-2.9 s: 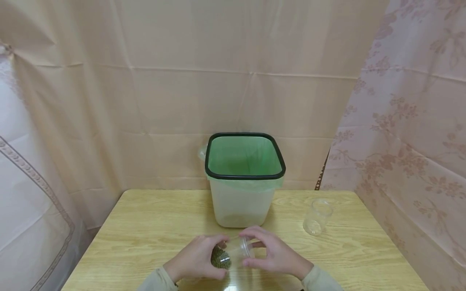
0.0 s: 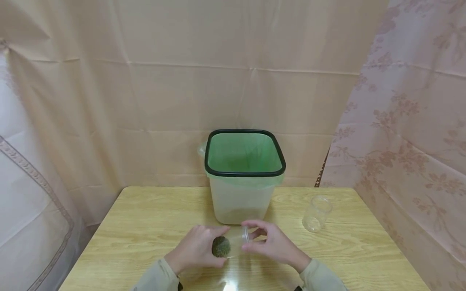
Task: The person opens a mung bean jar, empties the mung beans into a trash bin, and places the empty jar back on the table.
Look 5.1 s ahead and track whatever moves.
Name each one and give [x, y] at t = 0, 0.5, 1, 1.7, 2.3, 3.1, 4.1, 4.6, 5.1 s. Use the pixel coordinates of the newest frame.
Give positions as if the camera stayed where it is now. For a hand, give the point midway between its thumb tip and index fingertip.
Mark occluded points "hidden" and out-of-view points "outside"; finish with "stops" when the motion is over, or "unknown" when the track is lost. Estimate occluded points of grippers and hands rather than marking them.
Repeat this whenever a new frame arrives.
right hand: [243, 235] [243, 241] [249, 224] [245, 234] [243, 237] [249, 231] [243, 235] stops

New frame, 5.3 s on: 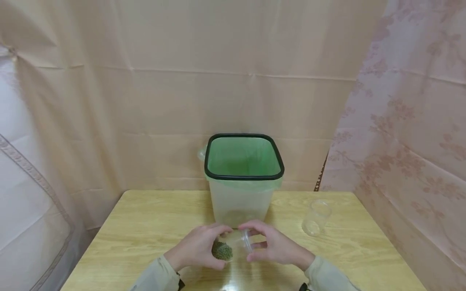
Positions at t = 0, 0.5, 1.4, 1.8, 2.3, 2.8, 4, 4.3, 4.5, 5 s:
translucent inner jar lid: [247, 241] [245, 240] [246, 243] [247, 241] [248, 242] [249, 241] [255, 243] [260, 243] [263, 244] [268, 246]
right hand: [243, 241] [243, 232] [244, 244] [245, 237] [245, 240] [245, 242] [252, 242] [257, 243] [260, 244] [265, 244]

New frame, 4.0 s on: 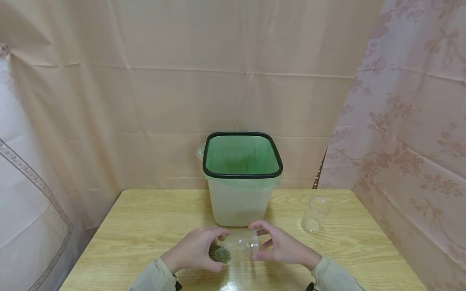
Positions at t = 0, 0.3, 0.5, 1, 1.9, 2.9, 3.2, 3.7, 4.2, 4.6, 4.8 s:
translucent inner jar lid: [253, 242] [258, 241] [262, 243] [266, 244] [271, 250] [274, 251] stops
left hand: [228, 249] [228, 249] [228, 250] [229, 250] [228, 251] [228, 252] [228, 252] [228, 253] [228, 249] [226, 245] [223, 239]
right hand: [251, 241] [256, 242] [259, 242] [263, 243] [271, 251] [274, 253] [273, 253] [273, 252] [270, 217] [279, 193] [281, 182]

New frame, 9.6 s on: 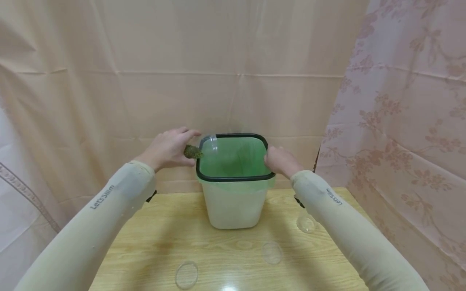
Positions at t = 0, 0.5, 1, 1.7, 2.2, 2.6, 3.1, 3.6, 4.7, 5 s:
clear plastic mung bean jar: [199, 147] [201, 146] [202, 147] [203, 147] [205, 149] [205, 149] [205, 149] [207, 150] [211, 148] [212, 149]
left hand: [200, 150] [201, 150] [200, 148] [200, 149] [201, 149] [201, 149] [201, 149] [201, 149] [209, 139] [210, 140]

